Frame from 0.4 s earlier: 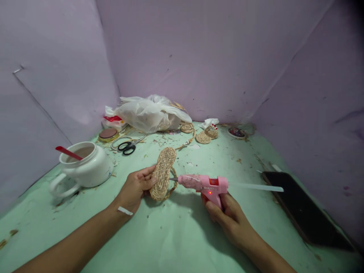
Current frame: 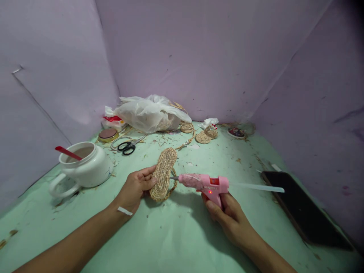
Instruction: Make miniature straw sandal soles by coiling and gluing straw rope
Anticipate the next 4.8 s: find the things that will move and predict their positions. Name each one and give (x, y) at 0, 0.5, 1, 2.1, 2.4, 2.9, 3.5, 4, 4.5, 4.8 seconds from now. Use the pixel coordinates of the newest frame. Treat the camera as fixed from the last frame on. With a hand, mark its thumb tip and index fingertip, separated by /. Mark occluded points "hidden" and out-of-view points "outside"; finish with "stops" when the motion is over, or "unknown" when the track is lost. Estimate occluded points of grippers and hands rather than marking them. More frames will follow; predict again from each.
pink hot glue gun: (206, 184) (207, 183) (208, 182) (211, 181) (212, 180) (214, 179) (211, 181) (220, 167) (226, 152) (225, 156)
coiled straw sole with trailing rope: (163, 174) (164, 177) (165, 177) (165, 177) (165, 177) (165, 177) (165, 177) (161, 177) (157, 179) (156, 179)
left hand: (163, 180)/(161, 167) (164, 182)/(163, 168) (164, 182)/(163, 169) (164, 182)/(162, 169) (164, 182)/(163, 169) (164, 182)/(163, 169) (164, 182)/(163, 169) (161, 182)/(158, 170) (156, 181)/(155, 171) (155, 182)/(156, 172)
right hand: (206, 200)/(203, 199) (207, 199)/(205, 197) (208, 199)/(205, 197) (209, 196)/(208, 200) (210, 195)/(208, 195) (210, 194)/(209, 196) (209, 197)/(207, 199) (219, 180)/(219, 184) (219, 151)/(225, 156) (170, 188)/(166, 190)

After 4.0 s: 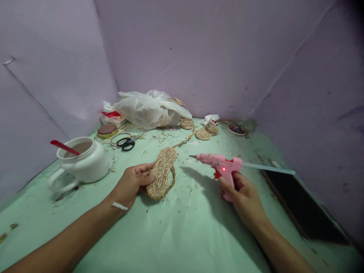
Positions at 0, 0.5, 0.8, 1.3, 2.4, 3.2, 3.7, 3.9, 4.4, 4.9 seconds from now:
pink hot glue gun: (221, 163) (227, 149) (227, 152) stops
coiled straw sole with trailing rope: (161, 173) (157, 176) (156, 175) (161, 182) stops
left hand: (161, 178)/(158, 167) (155, 177)/(155, 168) (154, 178)/(155, 168) (156, 186)/(159, 181) (150, 210)/(158, 199) (152, 203)/(158, 199) (150, 205)/(158, 199) (156, 208)/(157, 198) stops
right hand: (219, 177)/(219, 180) (220, 148)/(226, 153) (169, 184)/(166, 186) (183, 206)/(184, 213) (168, 206)/(166, 208) (166, 207)/(166, 214) (167, 203)/(167, 209) (168, 203)/(170, 208) (172, 195)/(171, 199) (170, 191)/(172, 193)

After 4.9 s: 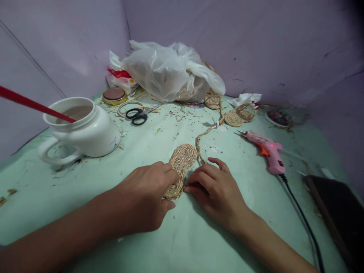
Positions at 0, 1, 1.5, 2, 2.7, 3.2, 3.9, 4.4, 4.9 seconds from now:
left hand: (169, 202)/(173, 190) (172, 200)/(172, 192) (173, 199)/(173, 192) (179, 186)/(178, 161) (171, 186)/(178, 163) (170, 187)/(178, 167) (171, 185)/(179, 165) stops
right hand: (189, 184)/(190, 186) (193, 187)/(191, 189) (188, 181)/(190, 184) (186, 184)/(188, 184) (213, 149)/(192, 140) (236, 166)/(226, 158) (202, 189)/(203, 192) (189, 179)/(197, 186) (187, 177)/(193, 184)

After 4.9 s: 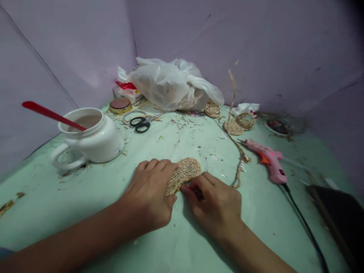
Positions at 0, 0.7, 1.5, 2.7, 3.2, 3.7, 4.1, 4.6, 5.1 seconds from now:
coiled straw sole with trailing rope: (180, 174) (180, 175) (182, 172) (187, 176) (187, 177) (187, 179) (183, 176) (183, 174) (185, 172)
left hand: (173, 195)/(179, 171) (170, 189)/(178, 168) (176, 184)/(178, 166) (186, 185)/(187, 171) (187, 186)/(187, 171) (185, 179)/(186, 168) (176, 176)/(179, 174) (178, 188)/(178, 178) (177, 189)/(181, 179)
right hand: (187, 184)/(193, 191) (195, 182)/(196, 188) (192, 182)/(197, 190) (207, 193)/(207, 196) (207, 189)/(210, 196) (209, 190)/(208, 187) (193, 189)/(184, 191) (194, 189)/(190, 193) (191, 188)/(182, 185)

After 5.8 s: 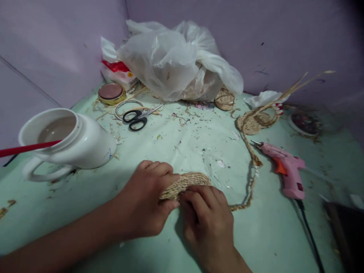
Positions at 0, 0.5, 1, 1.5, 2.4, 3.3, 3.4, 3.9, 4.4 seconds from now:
coiled straw sole with trailing rope: (183, 184) (185, 185) (186, 181) (184, 182) (187, 179) (187, 189) (187, 188) (189, 187) (192, 190)
left hand: (175, 198)/(179, 192) (172, 184)/(173, 185) (171, 187)/(174, 186) (172, 201)/(172, 191) (173, 197)/(175, 194) (186, 196)/(182, 181) (187, 196)/(183, 179) (188, 197)/(184, 183) (187, 189)/(183, 172)
right hand: (189, 200)/(182, 202) (192, 201)/(181, 190) (189, 201)/(178, 190) (187, 198)/(179, 190) (186, 197)/(177, 190) (207, 206)/(205, 208) (206, 204)/(205, 208) (203, 201)/(205, 206) (210, 212)/(205, 206)

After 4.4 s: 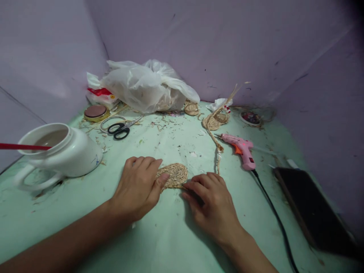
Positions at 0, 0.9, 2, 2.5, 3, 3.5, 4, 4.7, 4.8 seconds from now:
coiled straw sole with trailing rope: (169, 175) (158, 185) (162, 180) (166, 192) (205, 183) (218, 179) (219, 183) (206, 183) (205, 197)
black-handled scissors: (123, 129) (123, 129) (123, 129) (123, 129) (129, 124) (129, 125) (123, 130) (170, 158) (183, 176)
left hand: (164, 173)/(163, 165) (143, 159)/(134, 175) (154, 186)/(151, 170) (171, 198)/(172, 184) (128, 131)/(125, 124) (126, 136)/(125, 130) (123, 142)/(125, 136) (177, 174)/(183, 154) (178, 190)/(200, 181)
right hand: (187, 191)/(183, 188) (202, 177)/(204, 182) (221, 185)/(220, 213) (175, 222)/(170, 193) (213, 175)/(214, 168) (220, 179)/(220, 166) (221, 179)/(221, 168) (214, 184)/(211, 172) (209, 193)/(201, 180)

